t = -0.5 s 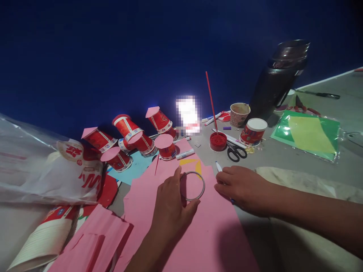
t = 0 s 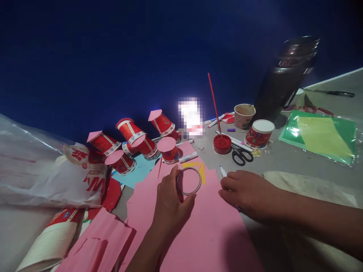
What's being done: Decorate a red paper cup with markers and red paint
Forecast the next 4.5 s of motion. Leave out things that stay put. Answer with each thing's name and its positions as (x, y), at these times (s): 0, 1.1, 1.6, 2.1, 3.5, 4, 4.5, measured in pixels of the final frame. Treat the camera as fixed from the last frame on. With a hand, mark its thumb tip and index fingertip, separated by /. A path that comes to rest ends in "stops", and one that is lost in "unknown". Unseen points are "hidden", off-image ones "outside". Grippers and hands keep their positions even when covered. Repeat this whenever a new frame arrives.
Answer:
metal ring: (189, 181) (191, 182) (196, 188) (194, 189) stops
white marker with blue tip: (224, 174) (225, 162) (230, 168) (230, 170) (232, 174) (232, 172) (232, 170)
left hand: (188, 192)/(178, 166) (191, 198)/(178, 169) (207, 210)/(186, 176) outside/(240, 243) (193, 200)/(178, 175) stops
right hand: (230, 195)/(228, 199) (223, 194)/(227, 189) (230, 195)/(235, 197) (232, 194)/(236, 200) (234, 195)/(239, 203) unknown

